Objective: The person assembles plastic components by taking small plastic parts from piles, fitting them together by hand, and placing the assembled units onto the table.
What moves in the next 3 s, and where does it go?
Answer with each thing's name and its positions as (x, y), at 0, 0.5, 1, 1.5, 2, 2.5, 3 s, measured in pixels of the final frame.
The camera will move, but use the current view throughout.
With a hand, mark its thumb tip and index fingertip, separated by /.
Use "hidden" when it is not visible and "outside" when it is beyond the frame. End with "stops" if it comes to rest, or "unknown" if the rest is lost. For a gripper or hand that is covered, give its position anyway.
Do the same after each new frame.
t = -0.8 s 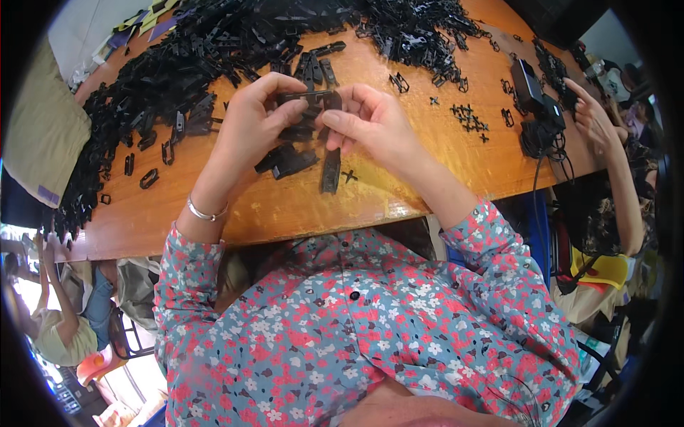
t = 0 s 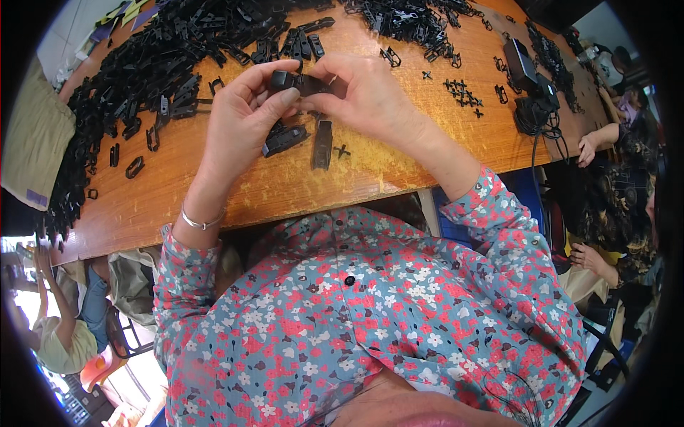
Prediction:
black plastic clip body: (307, 83) (293, 96) (275, 97) (303, 114) (268, 131) (265, 157) (266, 149)
thin black plastic loop frame: (291, 81) (288, 92) (270, 92) hidden hidden hidden hidden
left hand: (296, 93)/(296, 68) (296, 102)/(294, 72) (264, 100)/(267, 73) (254, 45)/(329, 55) (207, 78)/(250, 77) (203, 123)/(233, 122) (132, 281)/(140, 282)
right hand: (307, 107)/(316, 86) (290, 117)/(301, 94) (285, 125)/(278, 95) (283, 117)/(279, 102) (265, 143)/(266, 143) (265, 170)/(260, 167) (291, 138)/(274, 127)

